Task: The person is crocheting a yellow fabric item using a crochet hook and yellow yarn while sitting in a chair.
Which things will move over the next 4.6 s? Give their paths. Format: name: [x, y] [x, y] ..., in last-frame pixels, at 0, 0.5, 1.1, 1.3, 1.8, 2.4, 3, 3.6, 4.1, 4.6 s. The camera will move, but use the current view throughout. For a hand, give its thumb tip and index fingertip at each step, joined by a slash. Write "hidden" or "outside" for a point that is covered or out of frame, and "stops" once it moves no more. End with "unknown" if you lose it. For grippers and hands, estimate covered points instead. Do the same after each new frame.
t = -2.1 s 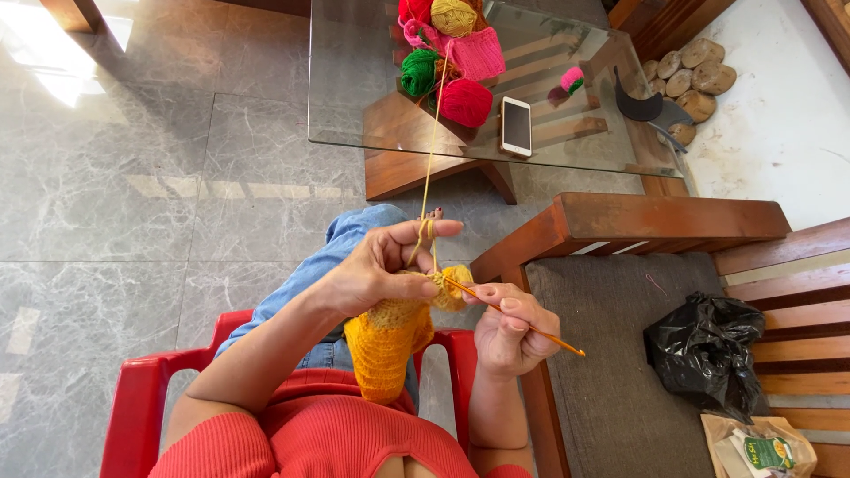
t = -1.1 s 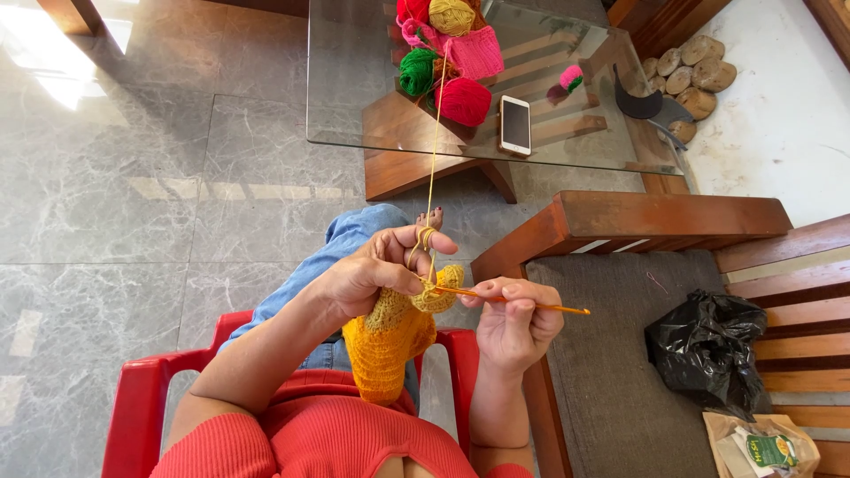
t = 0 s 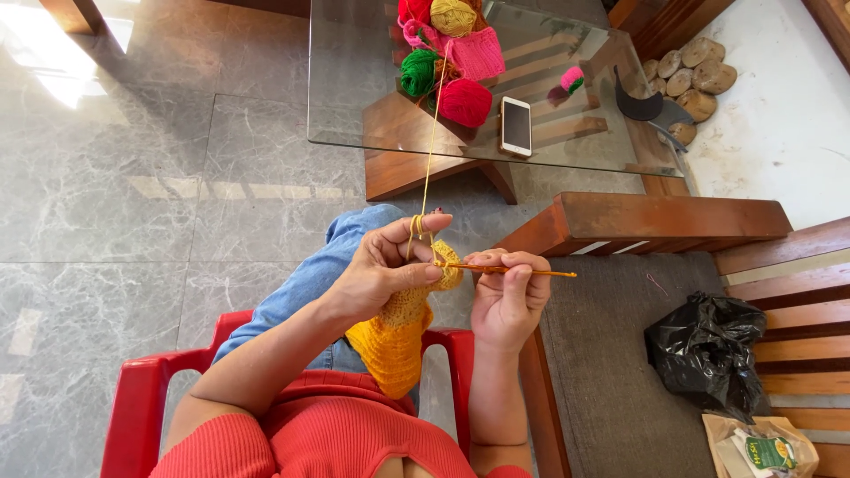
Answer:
orange metal crochet hook: [506, 270] [506, 288] [494, 272] [480, 277] [494, 279] [496, 282] [518, 286] [513, 316] [489, 278] [531, 335]
yellow crocheted fabric: [396, 332] [393, 336] [401, 332] [406, 328] [404, 339] [398, 338] [394, 339] [387, 341] [399, 341] [450, 365]
left hand: [441, 274]/[443, 217] [422, 287]/[453, 245] [451, 286]/[456, 225] [462, 286]/[453, 206] [458, 310]/[421, 175] [453, 296]/[429, 184] [443, 297]/[435, 188] [414, 296]/[458, 230] [452, 296]/[429, 191] [364, 369]/[333, 353]
right hand: [527, 270]/[505, 265] [526, 295]/[506, 288] [518, 270]/[498, 267] [483, 279]/[473, 268] [514, 277]/[499, 273] [519, 288]/[499, 279] [539, 289]/[521, 282] [532, 332]/[512, 318] [509, 286]/[490, 277] [544, 334]/[525, 330]

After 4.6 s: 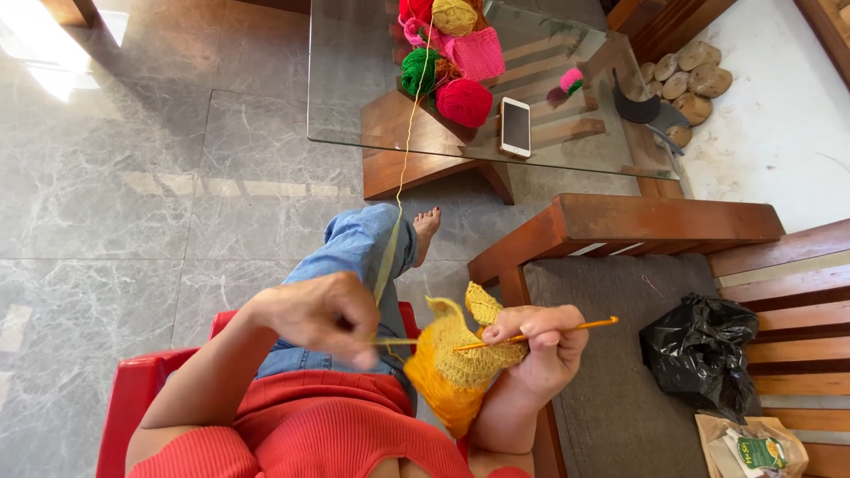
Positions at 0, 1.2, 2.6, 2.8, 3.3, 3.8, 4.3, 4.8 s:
orange metal crochet hook: [535, 335] [516, 275] [484, 324] [452, 268] [505, 292] [478, 274] [475, 274] [505, 290]
yellow crocheted fabric: [454, 364] [394, 334] [397, 332] [403, 318] [393, 325] [400, 322] [391, 324] [386, 331]
left hand: [369, 367]/[337, 350] [448, 298]/[449, 206] [432, 262]/[449, 217] [445, 246]/[424, 172] [431, 269]/[433, 193] [450, 258]/[430, 181] [442, 278]/[409, 169] [431, 280]/[444, 201]
right hand: [548, 335]/[529, 330] [541, 274]/[521, 270] [472, 291]/[453, 279] [438, 270]/[444, 260] [521, 293]/[509, 292] [475, 276]/[470, 265] [480, 277]/[471, 265] [521, 295]/[505, 289]

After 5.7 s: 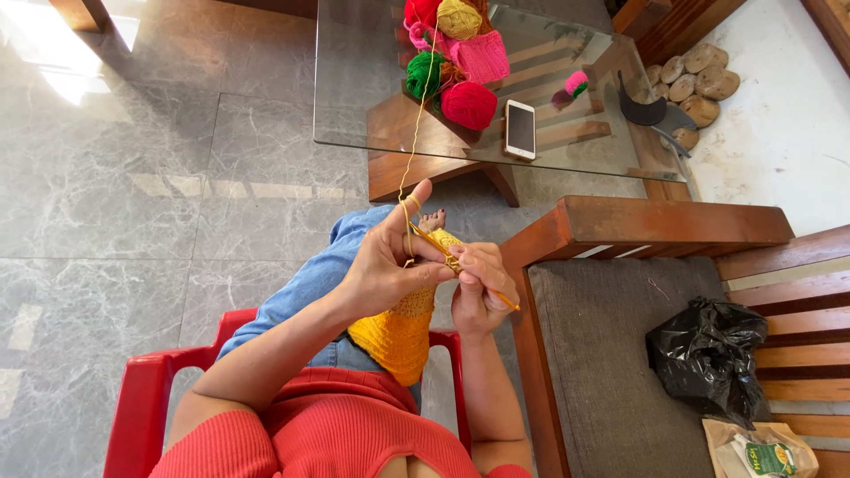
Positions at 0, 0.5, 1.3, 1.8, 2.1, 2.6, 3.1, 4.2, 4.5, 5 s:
orange metal crochet hook: [465, 267] [469, 272] [487, 301] [485, 298] [493, 314] [499, 310] [481, 275] [509, 275] [514, 281] [495, 305]
yellow crocheted fabric: [400, 323] [395, 326] [394, 326] [400, 320] [392, 332] [388, 339] [404, 328] [388, 336] stops
left hand: [453, 279]/[426, 182] [447, 269]/[424, 180] [422, 262]/[427, 205] [429, 263]/[424, 196] [418, 275]/[440, 220] [412, 290]/[450, 249] [460, 285]/[453, 209] [449, 280]/[456, 212] [438, 277]/[451, 218] [433, 265]/[447, 241]
right hand: [468, 272]/[460, 257] [469, 278]/[462, 263] [488, 308]/[481, 294] [484, 309]/[479, 293] [494, 326]/[486, 310] [504, 323]/[491, 311] [486, 278]/[475, 270] [539, 277]/[521, 272] [536, 281]/[521, 277] [499, 301]/[495, 295]

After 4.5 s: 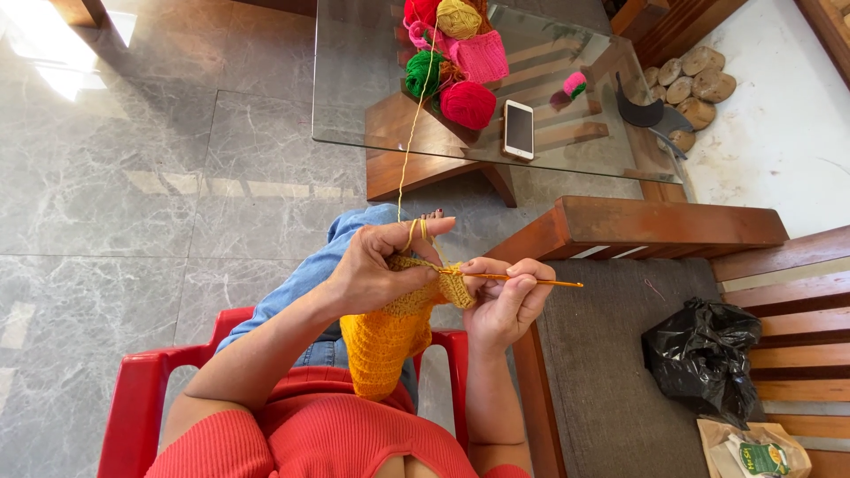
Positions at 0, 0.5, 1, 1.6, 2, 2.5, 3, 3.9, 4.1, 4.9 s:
orange metal crochet hook: [514, 278] [495, 302] [493, 298] [515, 280] [488, 281] [464, 274] [506, 298] [455, 272] [468, 275] [464, 280]
yellow crocheted fabric: [388, 332] [393, 332] [394, 328] [393, 333] [403, 325] [397, 324] [387, 331] [399, 329] [395, 325] [406, 330]
left hand: [438, 273]/[452, 214] [433, 261]/[448, 237] [446, 270]/[440, 195] [449, 270]/[454, 217] [454, 265]/[435, 179] [448, 284]/[425, 183] [441, 276]/[436, 196] [453, 272]/[439, 191] [441, 267]/[419, 183] [445, 267]/[418, 189]
right hand: [536, 278]/[521, 274] [499, 298]/[495, 292] [499, 300]/[487, 286] [540, 283]/[524, 280] [498, 284]/[489, 274] [458, 283]/[456, 267] [520, 303]/[506, 293] [443, 277]/[451, 266] [467, 287]/[465, 267] [450, 276]/[453, 266]

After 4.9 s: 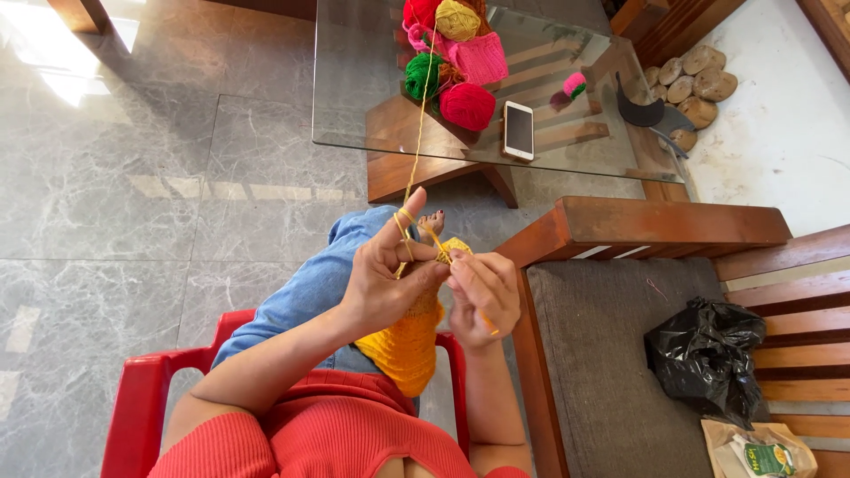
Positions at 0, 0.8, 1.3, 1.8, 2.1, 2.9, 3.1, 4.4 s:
orange metal crochet hook: [462, 281] [488, 297] [493, 292] [489, 301] [491, 299] [493, 296] [495, 285] [416, 186]
yellow crocheted fabric: [405, 332] [391, 326] [387, 336] [387, 336] [387, 335] [389, 337] [386, 336] [363, 238]
left hand: [443, 268]/[416, 191] [428, 265]/[429, 208] [409, 287]/[444, 251] [406, 277]/[439, 248] [408, 278]/[438, 248] [406, 290]/[445, 261] [421, 291]/[446, 257] [383, 189]/[361, 194]
right hand: [448, 278]/[451, 267] [489, 302]/[482, 286] [511, 292]/[491, 284] [493, 307]/[483, 296] [497, 304]/[485, 293] [508, 303]/[494, 291] [512, 283]/[495, 276] [445, 262]/[453, 266]

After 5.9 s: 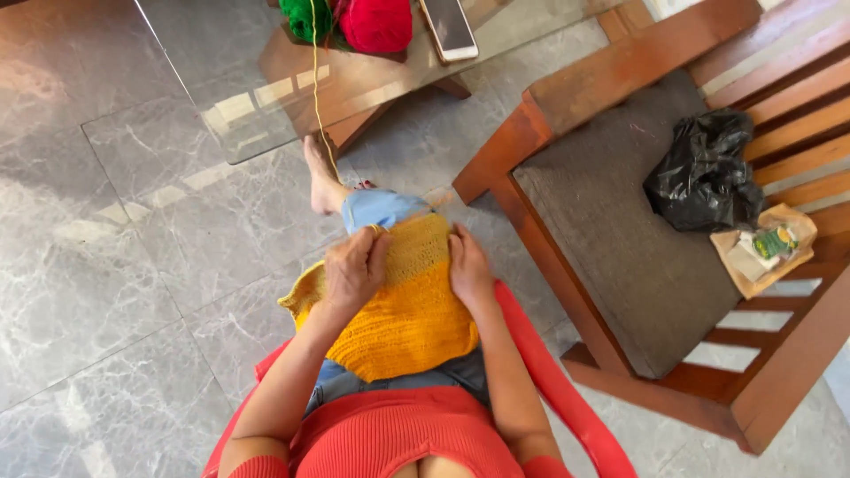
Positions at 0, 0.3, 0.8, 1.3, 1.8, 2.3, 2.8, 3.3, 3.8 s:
orange metal crochet hook: hidden [448, 242] [446, 243] [449, 280] [450, 265] [434, 308] [450, 295] [436, 285] [448, 280]
yellow crocheted fabric: [396, 303] [387, 323] [379, 323] [372, 328] [367, 332] [372, 330] stops
left hand: [385, 237]/[378, 248] [415, 258]/[404, 268] [409, 271]/[389, 207] [405, 290]/[378, 226] [397, 298]/[385, 244] [387, 279]/[382, 244] [397, 287]/[384, 242] [404, 291]/[393, 257] [397, 310]/[350, 215]
right hand: [453, 236]/[456, 226] [416, 249]/[415, 218] [425, 242]/[422, 240] [426, 264]/[424, 256] [436, 270]/[433, 269] [405, 284]/[401, 280] [428, 285]/[426, 280] [414, 279]/[413, 275] [430, 281]/[428, 274]

